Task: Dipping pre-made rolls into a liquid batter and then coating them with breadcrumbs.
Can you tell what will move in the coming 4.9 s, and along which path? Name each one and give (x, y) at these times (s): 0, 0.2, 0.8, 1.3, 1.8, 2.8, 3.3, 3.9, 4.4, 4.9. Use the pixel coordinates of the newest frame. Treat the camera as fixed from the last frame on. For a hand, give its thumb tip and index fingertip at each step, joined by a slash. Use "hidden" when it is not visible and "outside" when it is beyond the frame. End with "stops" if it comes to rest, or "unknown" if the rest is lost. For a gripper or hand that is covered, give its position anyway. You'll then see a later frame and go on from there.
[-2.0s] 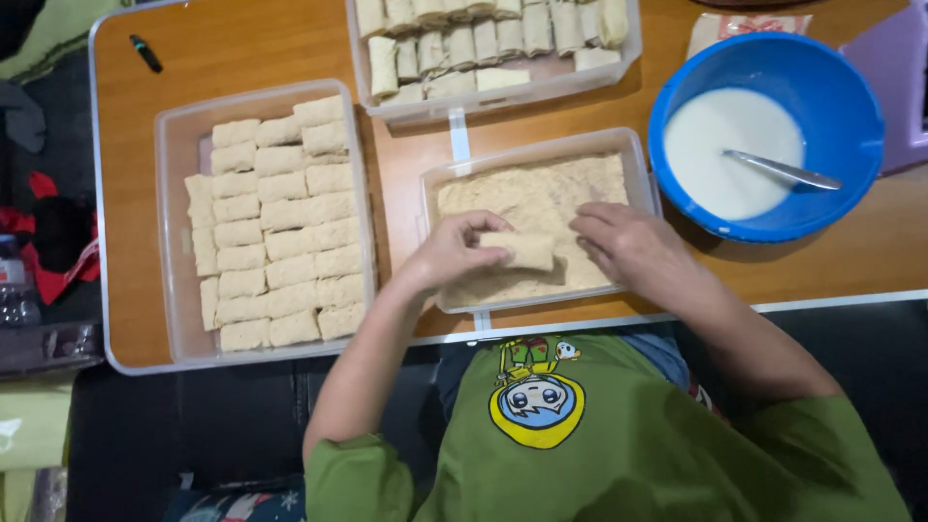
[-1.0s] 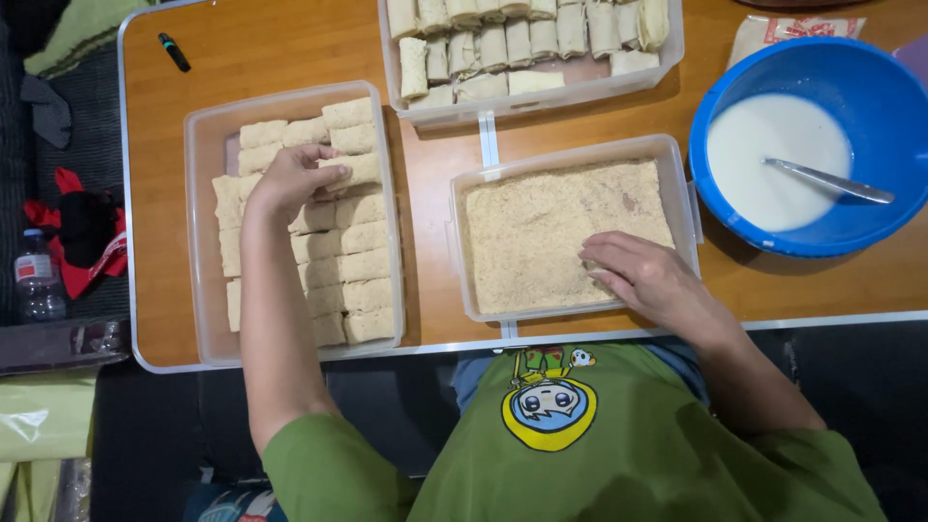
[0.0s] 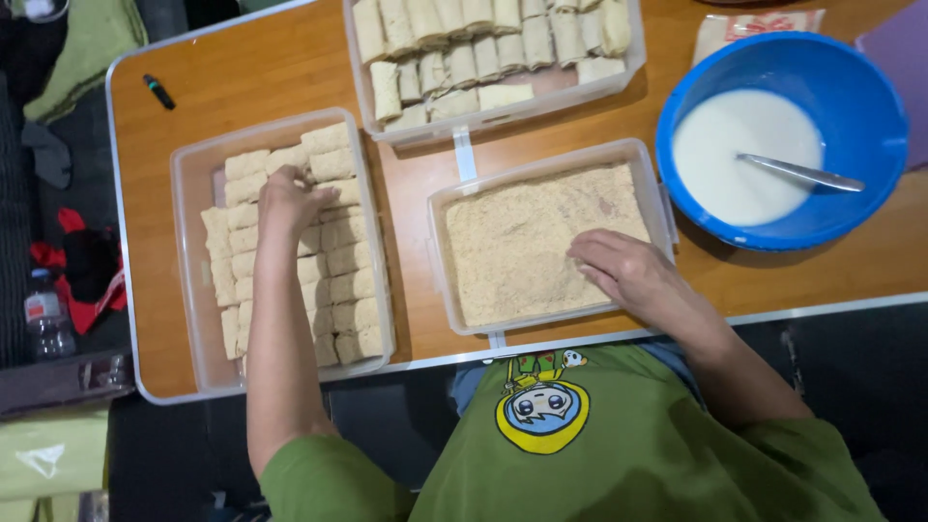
plain pale roll: (386, 90) (386, 90) hidden hidden (398, 34) (779, 119) (776, 91) stops
metal fork: (800, 173) (800, 173) (800, 173) (800, 173) (800, 173) (756, 151) (773, 126) (779, 106) (807, 103) (795, 118)
left hand: (333, 194)/(303, 182) (320, 190)/(291, 176) (387, 84)/(393, 77) (391, 64)/(389, 62) (423, 40)/(388, 19) (758, 140)/(783, 89) (748, 116)/(771, 57) (749, 108)/(769, 55) (744, 111)/(765, 54) (750, 110)/(773, 55)
right hand: (581, 271)/(573, 255) (582, 260)/(584, 250) (599, 264)/(601, 255) (611, 273)/(617, 268) (626, 265)/(619, 255) (829, 168)/(819, 157) (858, 146)/(844, 146) (859, 130)/(852, 130) (895, 120)/(890, 121) (894, 126)/(883, 125)

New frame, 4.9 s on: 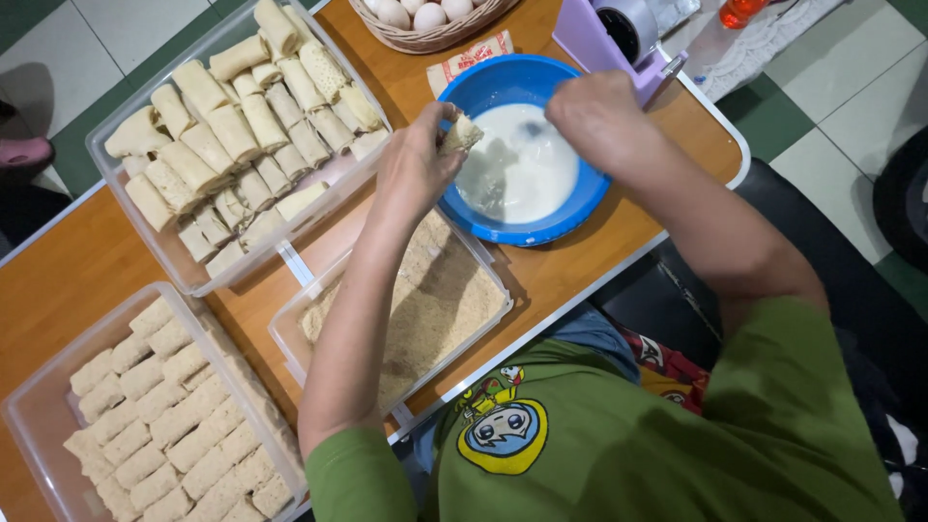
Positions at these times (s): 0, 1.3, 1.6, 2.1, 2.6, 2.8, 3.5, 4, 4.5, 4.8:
plain pale roll: (460, 136) (464, 140) (464, 140) (463, 140) (467, 140) (464, 140) (468, 141) (471, 143) (474, 142) (498, 161)
metal fork: (538, 129) (518, 139) (559, 166) (529, 111) (532, 150) (519, 129) (518, 113) (544, 161) (550, 192) (562, 144)
left hand: (462, 155)/(452, 114) (465, 157)/(456, 114) (465, 160)/(456, 117) (464, 159)/(454, 116) (467, 159)/(458, 117) (464, 159)/(456, 116) (469, 160)/(462, 119) (470, 162)/(462, 119) (473, 162)/(468, 119) (495, 172)/(494, 139)
right hand: (575, 117)/(571, 118) (535, 137)/(531, 137) (587, 142)/(580, 149) (565, 110)/(567, 110) (559, 128)/(556, 133) (538, 128)/(533, 126) (550, 117)/(550, 113) (566, 146)/(559, 149) (578, 174)/(571, 177) (602, 148)/(602, 146)

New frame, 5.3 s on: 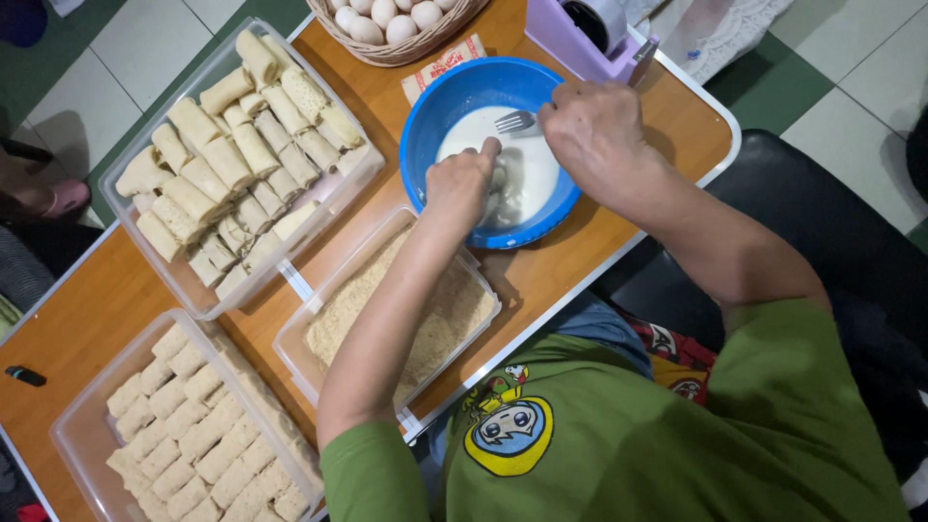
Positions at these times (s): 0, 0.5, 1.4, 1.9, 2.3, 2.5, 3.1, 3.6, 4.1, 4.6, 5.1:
plain pale roll: (494, 175) (466, 186) (466, 186) (466, 186) (466, 186) (466, 186) (466, 186) (462, 158) (471, 148) (463, 126) (460, 163)
metal fork: (526, 120) (521, 123) (484, 144) (485, 147) (495, 154) (497, 160) (497, 142) (485, 162) (517, 144) (494, 136) (487, 89)
left hand: (481, 176)/(489, 151) (457, 163)/(478, 133) (430, 228)/(442, 193) (449, 250)/(455, 195) (475, 233)/(469, 179) (461, 233)/(445, 172) (456, 232)/(420, 182) (448, 236)/(418, 199) (442, 235)/(432, 193) (442, 172)/(447, 148) (423, 160)/(434, 141)
right hand: (565, 133)/(564, 125) (568, 133)/(565, 130) (523, 145)/(516, 142) (526, 155)/(520, 144) (527, 161)/(526, 156) (540, 171)/(537, 165) (537, 155)/(535, 148) (518, 175)/(520, 168) (552, 137)/(551, 136) (532, 126)/(530, 127) (523, 95)/(518, 87)

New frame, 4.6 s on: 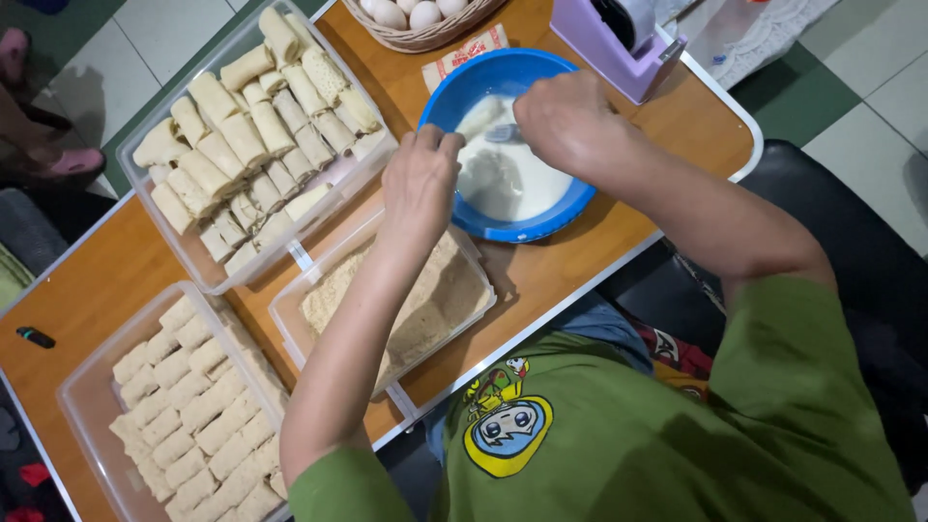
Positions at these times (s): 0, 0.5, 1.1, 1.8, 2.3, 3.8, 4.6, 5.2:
plain pale roll: (478, 120) (473, 158) (477, 160) (476, 181) (480, 175) (476, 194) stops
metal fork: (509, 133) (506, 85) (512, 135) (501, 171) (489, 194) (501, 177) (518, 182) (507, 175)
left hand: (454, 167)/(460, 143) (436, 153)/(448, 135) (438, 155)/(450, 137) (441, 161)/(450, 146) (443, 165)/(451, 151) (446, 167)/(452, 162) stops
right hand: (549, 126)/(547, 127) (543, 94)/(538, 85) (541, 126)/(541, 121) (536, 175)/(534, 168) (524, 204)/(525, 194) (540, 183)/(533, 174) (543, 171)/(528, 171) (547, 182)/(546, 174)

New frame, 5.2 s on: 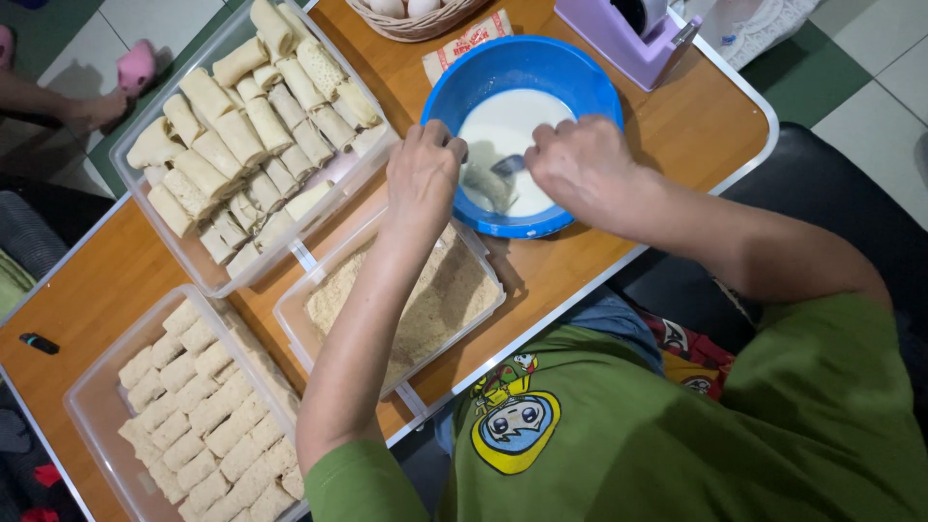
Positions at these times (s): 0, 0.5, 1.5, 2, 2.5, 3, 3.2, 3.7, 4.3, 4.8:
metal fork: (515, 164) (542, 138) (522, 117) (531, 163) (510, 182) (523, 99) (538, 115) (521, 179) (512, 149) (538, 162)
right hand: (557, 170)/(555, 161) (572, 130)/(562, 126) (563, 120)/(558, 111) (548, 155)/(534, 155) (546, 181)/(542, 176) (564, 107)/(561, 98) (569, 116)/(566, 110) (550, 168)/(536, 169) (556, 147)/(549, 139) (569, 156)/(558, 150)

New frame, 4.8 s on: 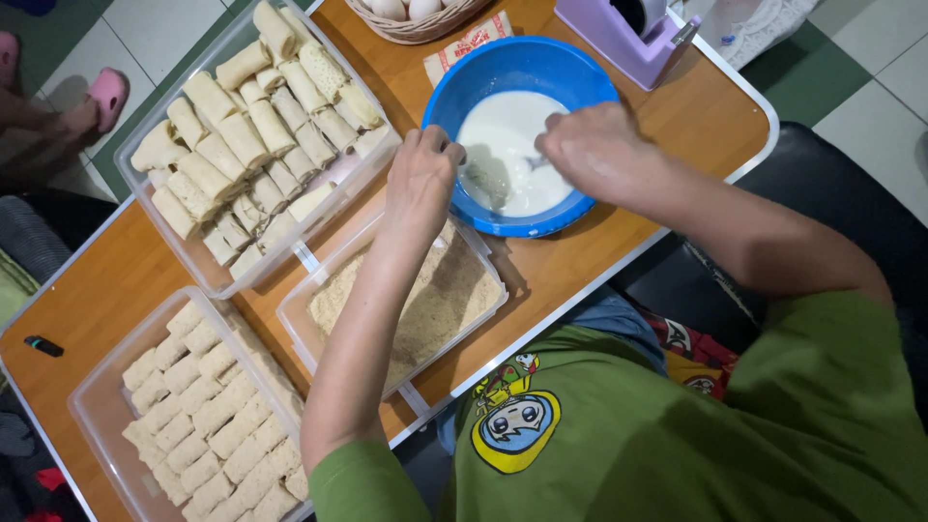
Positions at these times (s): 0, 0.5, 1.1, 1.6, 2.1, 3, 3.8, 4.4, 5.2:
plain pale roll: (486, 183) (477, 181) (485, 192) (493, 203) (499, 206) (500, 158) (449, 202) (383, 287) (383, 296)
metal fork: (536, 161) (504, 170) (506, 179) (526, 187) (535, 184) (526, 145) (529, 142) (538, 143) (538, 143)
left hand: (445, 170)/(457, 156) (449, 168)/(462, 155) (464, 155)/(468, 152) (469, 178)/(476, 164) (481, 222)/(485, 192) (480, 145)/(483, 144) (446, 217)/(432, 196) (387, 302)/(371, 292) (385, 337)/(350, 312)
right hand: (567, 155)/(556, 149) (540, 169)/(533, 166) (544, 181)/(538, 178) (546, 176)/(545, 179) (558, 171)/(559, 174) (568, 154)/(559, 146) (553, 139)/(546, 136) (442, 277)/(432, 277) (457, 292)/(447, 291)

